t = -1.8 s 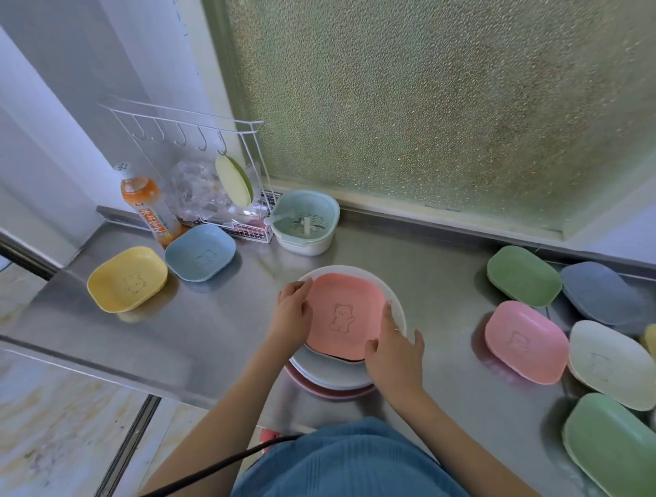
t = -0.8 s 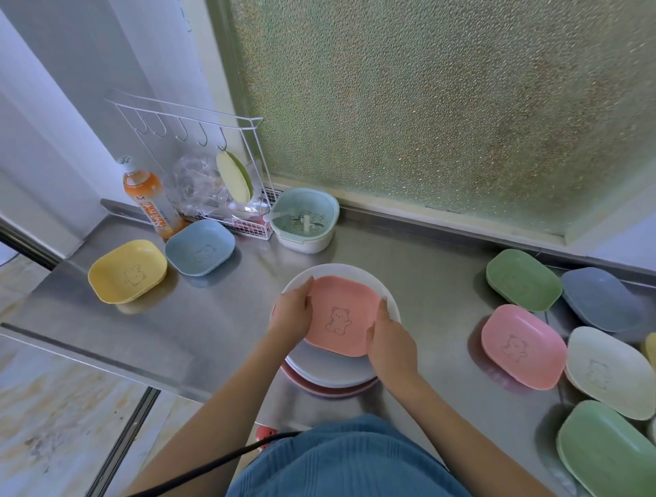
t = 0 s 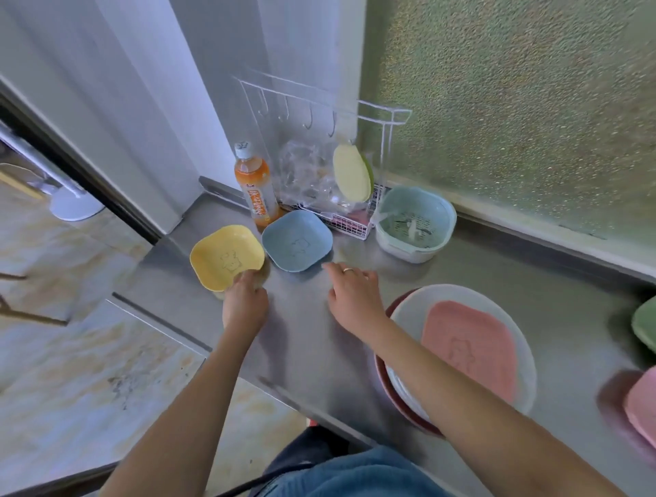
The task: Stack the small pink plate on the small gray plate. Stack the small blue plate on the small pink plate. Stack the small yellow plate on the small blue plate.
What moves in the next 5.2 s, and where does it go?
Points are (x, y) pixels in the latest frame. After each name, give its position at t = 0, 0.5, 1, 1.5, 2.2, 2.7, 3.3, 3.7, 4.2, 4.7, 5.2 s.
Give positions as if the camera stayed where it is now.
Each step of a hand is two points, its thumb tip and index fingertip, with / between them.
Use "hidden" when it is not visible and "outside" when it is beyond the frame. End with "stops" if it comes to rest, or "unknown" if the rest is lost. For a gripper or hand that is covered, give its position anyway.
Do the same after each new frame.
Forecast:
small blue square plate: (297, 241) (301, 248) (312, 238) (435, 290) (470, 355) (473, 358) hidden hidden hidden hidden hidden
small yellow square plate: (227, 257) (234, 266) (250, 260) (331, 264) (405, 277) (441, 294) (471, 351) (464, 349) (457, 344) (512, 357) outside
stack of large round white and red plates: (456, 359) (456, 359) (456, 359) (456, 359) (456, 359) (456, 359) (456, 359) (456, 359) (456, 359) (467, 391) (552, 418)
left hand: (255, 290)/(257, 274) (256, 292)/(256, 286) (265, 282)/(263, 284) (343, 295)/(338, 297) (419, 312)/(411, 314) (451, 333)/(436, 339) (439, 337)/(426, 308) (417, 339)/(417, 309) (390, 318)/(380, 299) (430, 317)/(434, 301) (503, 340)/(500, 320)
right hand: (336, 287)/(327, 263) (308, 289)/(304, 279) (342, 267)/(338, 267) (471, 341)/(469, 334) (491, 405)/(499, 388) (501, 362)/(518, 330) (512, 364)/(536, 330) (511, 369)/(529, 333) (545, 378)/(552, 360) (558, 392)/(564, 370) outside

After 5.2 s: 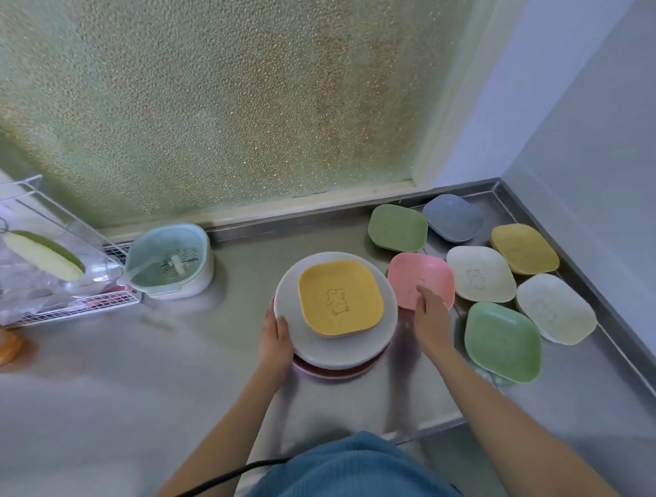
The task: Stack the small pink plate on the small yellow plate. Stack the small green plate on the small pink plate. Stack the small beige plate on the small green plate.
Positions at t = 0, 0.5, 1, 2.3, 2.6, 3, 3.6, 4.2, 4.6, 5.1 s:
small pink square plate: (420, 279) (421, 278) (336, 289) (343, 299) (343, 299) (343, 299) hidden hidden hidden hidden
small green square plate: (502, 341) (502, 341) (502, 341) (502, 337) (450, 304) (355, 286) (342, 298) stops
small beige square plate: (481, 274) (481, 274) (481, 274) (481, 274) (481, 274) (481, 274) (481, 274) (467, 287) (420, 267) (341, 291)
left hand: (281, 313)/(279, 297) (284, 313)/(280, 299) (285, 312)/(282, 294) (306, 294)/(298, 273) (305, 293)/(299, 273) (301, 287)/(302, 275) (304, 294)/(305, 282) (304, 294)/(304, 284) (305, 294)/(305, 284) (298, 277)/(313, 275)
right hand: (421, 299)/(416, 287) (435, 308)/(425, 301) (376, 315)/(364, 310) (482, 364)/(476, 358) (443, 339)/(439, 328) (355, 333)/(340, 322) (410, 279)/(404, 265) (457, 316)/(448, 307) (439, 297)/(435, 296) (381, 320)/(379, 316)

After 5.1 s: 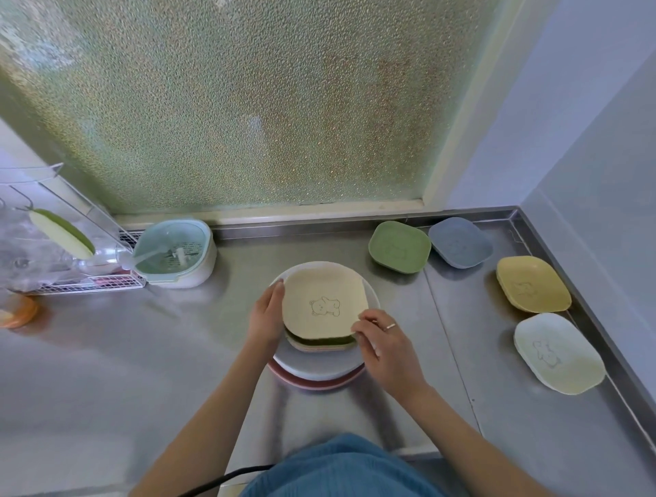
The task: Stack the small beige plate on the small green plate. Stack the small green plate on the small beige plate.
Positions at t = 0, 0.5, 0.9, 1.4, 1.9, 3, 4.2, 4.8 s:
small green square plate: (399, 247) (399, 247) (400, 244) (380, 245) (325, 296) (325, 306) (381, 294) (452, 281)
stack of large round white and red plates: (319, 362) (319, 362) (319, 362) (319, 362) (319, 362) (319, 362) (370, 344) (439, 322)
left hand: (281, 283)/(297, 283) (286, 295)/(289, 277) (284, 291)/(292, 274) (289, 287)/(293, 276) (286, 280)/(297, 289) (289, 292)/(292, 274) (322, 289)/(325, 278) (398, 287)/(394, 268)
right hand: (357, 336)/(355, 332) (416, 291)/(402, 273) (397, 286)/(393, 264) (391, 277)/(381, 274) (335, 351)/(321, 336) (359, 317)/(369, 283) (426, 319)/(421, 317) (501, 301)/(491, 300)

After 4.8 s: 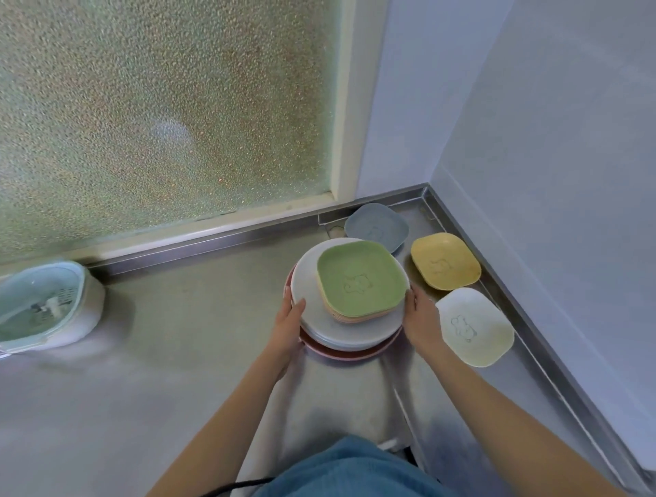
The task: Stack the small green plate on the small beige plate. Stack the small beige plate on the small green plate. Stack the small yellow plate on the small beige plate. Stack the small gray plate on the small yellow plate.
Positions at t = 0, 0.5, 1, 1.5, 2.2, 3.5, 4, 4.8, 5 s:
small beige square plate: (476, 326) (477, 316) (358, 271) (355, 274) (361, 279) hidden hidden hidden hidden
small yellow square plate: (445, 260) (445, 260) (445, 260) (445, 260) (440, 257) (361, 277) (357, 285) stops
small gray square plate: (376, 224) (376, 224) (376, 224) (376, 224) (376, 224) (376, 224) (375, 228) (384, 212) (362, 244)
left hand: (303, 298)/(298, 276) (307, 302)/(299, 278) (302, 277)/(295, 267) (319, 266)/(313, 239) (319, 271)/(316, 247) (325, 270)/(323, 249) (320, 262)/(332, 253) (318, 260)/(328, 253) (319, 261)/(325, 255)
right hand: (411, 289)/(404, 287) (460, 346)/(452, 326) (374, 310)/(361, 301) (382, 290)/(385, 268) (428, 283)/(426, 277) (425, 244)/(414, 233) (407, 251)/(397, 245) (396, 243)/(386, 236) (374, 282)/(365, 274)

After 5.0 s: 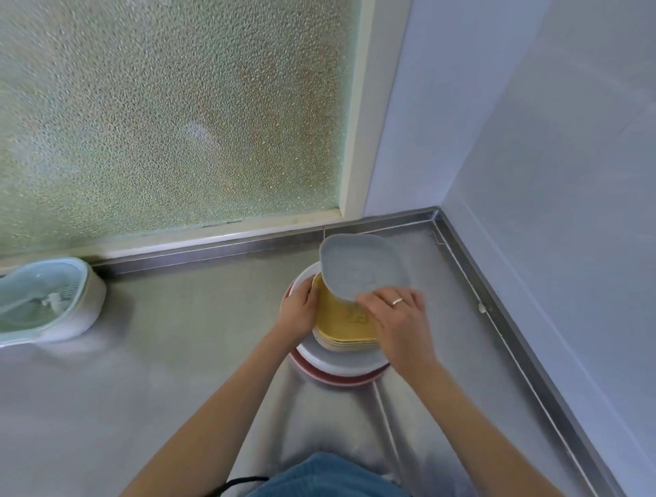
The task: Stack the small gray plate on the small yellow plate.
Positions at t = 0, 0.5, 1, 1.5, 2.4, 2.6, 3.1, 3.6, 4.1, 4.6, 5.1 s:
small gray square plate: (362, 266) (353, 297) (355, 299) (357, 302) (155, 289) (153, 289) (135, 285) (131, 279) (138, 277) stops
stack of large round white and red plates: (339, 361) (339, 361) (339, 361) (343, 360) (158, 345) (150, 345) (112, 345) (120, 341) stops
left hand: (317, 280)/(324, 273) (307, 284)/(323, 292) (295, 289)/(293, 273) (294, 316)/(285, 295) (93, 321)/(92, 307) (87, 315)/(85, 302) (52, 304)/(58, 296) (85, 294)/(87, 279) (87, 272)/(92, 253) (76, 253)/(88, 242) (84, 265)/(95, 253)
right hand: (371, 308)/(362, 299) (361, 340)/(348, 330) (418, 305)/(423, 292) (400, 318)/(398, 316) (210, 291)/(215, 283) (205, 293)/(213, 286) (176, 293)/(199, 274) (167, 260)/(183, 243) (170, 270)/(191, 254) (169, 249)/(178, 236) (174, 259)/(181, 240)

